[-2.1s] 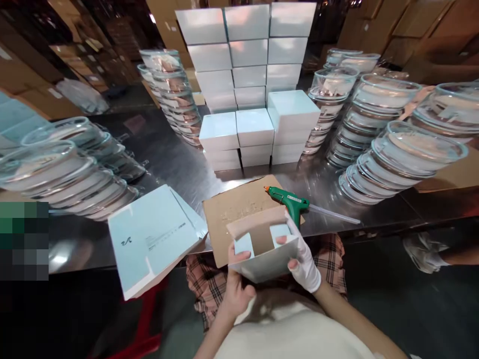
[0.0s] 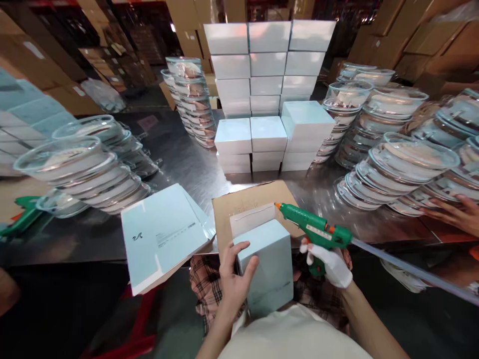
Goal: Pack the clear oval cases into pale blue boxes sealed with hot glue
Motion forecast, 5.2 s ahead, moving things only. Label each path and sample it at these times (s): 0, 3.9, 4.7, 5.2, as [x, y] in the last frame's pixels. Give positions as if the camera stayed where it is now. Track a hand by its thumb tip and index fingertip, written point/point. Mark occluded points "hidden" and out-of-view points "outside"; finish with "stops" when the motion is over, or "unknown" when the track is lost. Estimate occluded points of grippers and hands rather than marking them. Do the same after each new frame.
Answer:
green hot glue gun: [320, 233] [299, 210] [304, 205] [310, 216]
pale blue box: [266, 265] [249, 232] [261, 255] [275, 265]
left hand: [252, 254]/[248, 245] [229, 249]/[227, 235] [246, 248]/[238, 239] [266, 246]/[259, 238]
right hand: [303, 239]/[299, 240] [270, 221]/[268, 210] [301, 220]/[306, 222] unknown

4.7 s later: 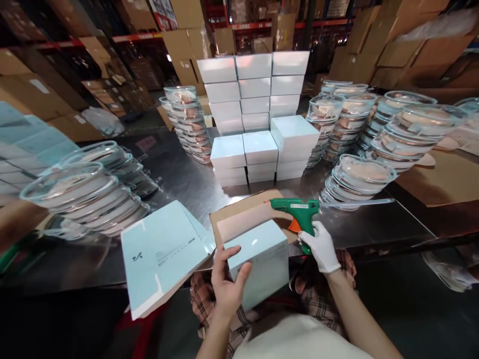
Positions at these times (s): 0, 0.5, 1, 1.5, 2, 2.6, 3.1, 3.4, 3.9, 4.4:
green hot glue gun: [299, 210] [305, 221] [312, 232] [286, 218] stops
pale blue box: [259, 261] [273, 270] [265, 266] [265, 269] [266, 272] [248, 248] [254, 130] stops
pale blue box: [162, 255] [162, 255] [162, 255] [162, 255] [162, 255] [162, 255] [162, 255] [167, 243] [248, 267] [277, 301]
left hand: [246, 257]/[238, 249] [265, 254]/[259, 247] [253, 257]/[246, 250] [248, 255]/[241, 250] [244, 251]/[230, 242] [210, 226]/[216, 224] [205, 240]/[181, 229] [151, 245]/[126, 259] [223, 272]/[224, 268] [260, 327]/[254, 284]

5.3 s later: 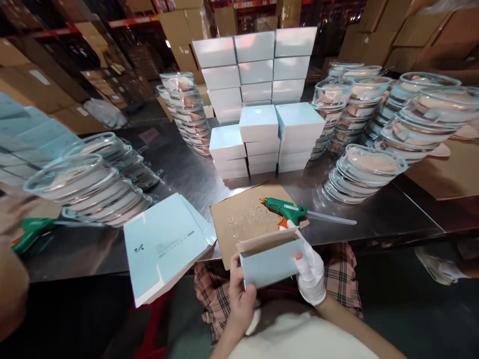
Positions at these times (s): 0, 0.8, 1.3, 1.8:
green hot glue gun: [288, 211] [295, 202] [292, 251] [313, 224]
pale blue box: [271, 262] [260, 274] [274, 270] [263, 265]
left hand: [251, 289]/[251, 265] [243, 255]/[239, 249] [264, 248]/[259, 240] [249, 253]/[243, 245]
right hand: [296, 253]/[286, 238] [294, 215]/[299, 220] [284, 263]/[288, 262] [297, 228]/[295, 231]

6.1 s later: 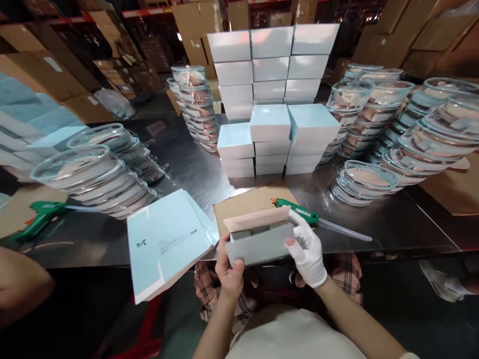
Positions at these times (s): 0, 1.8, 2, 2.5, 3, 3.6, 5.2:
green hot glue gun: [299, 212] [321, 238] [305, 214] [297, 216] stops
pale blue box: [260, 239] [270, 266] [269, 266] [277, 276] [272, 278] [237, 247] [232, 123]
left hand: [237, 260]/[235, 244] [259, 256]/[250, 247] [255, 256]/[246, 247] [262, 261]/[251, 250] [256, 258]/[251, 255] [183, 238]/[195, 225] unknown
right hand: [282, 244]/[279, 231] [308, 249]/[310, 249] [301, 221]/[295, 228] [281, 229]/[277, 220] [283, 266]/[271, 251] [268, 268]/[259, 269] [237, 148]/[232, 119]

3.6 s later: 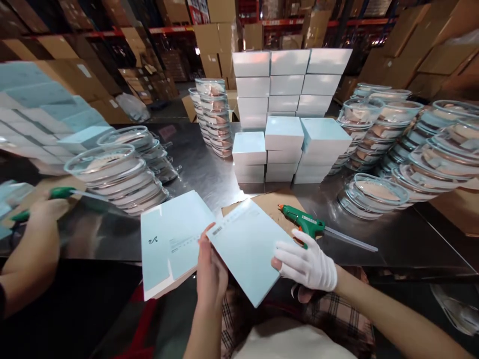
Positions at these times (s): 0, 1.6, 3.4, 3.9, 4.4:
pale blue box: [251, 249] [249, 131] stops
pale blue box: [176, 239] hidden [274, 320] [272, 278] [289, 287]
right hand: [278, 274]/[271, 274] [251, 154]/[249, 127] [307, 310]/[284, 319] [311, 312]/[306, 250] [312, 274]/[310, 251]

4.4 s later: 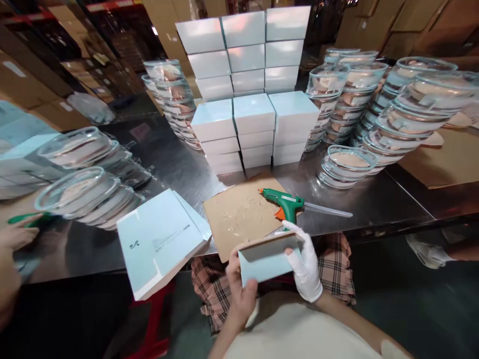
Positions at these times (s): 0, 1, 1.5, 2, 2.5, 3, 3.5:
green hot glue gun: [285, 203] [320, 193] [304, 197] [292, 200] [283, 202] [277, 201] [277, 201]
pale blue box: [269, 261] [260, 260] [276, 259] [265, 261] [257, 264] [263, 268] [261, 273]
right hand: [287, 246]/[287, 225] [304, 221]/[307, 221] unknown

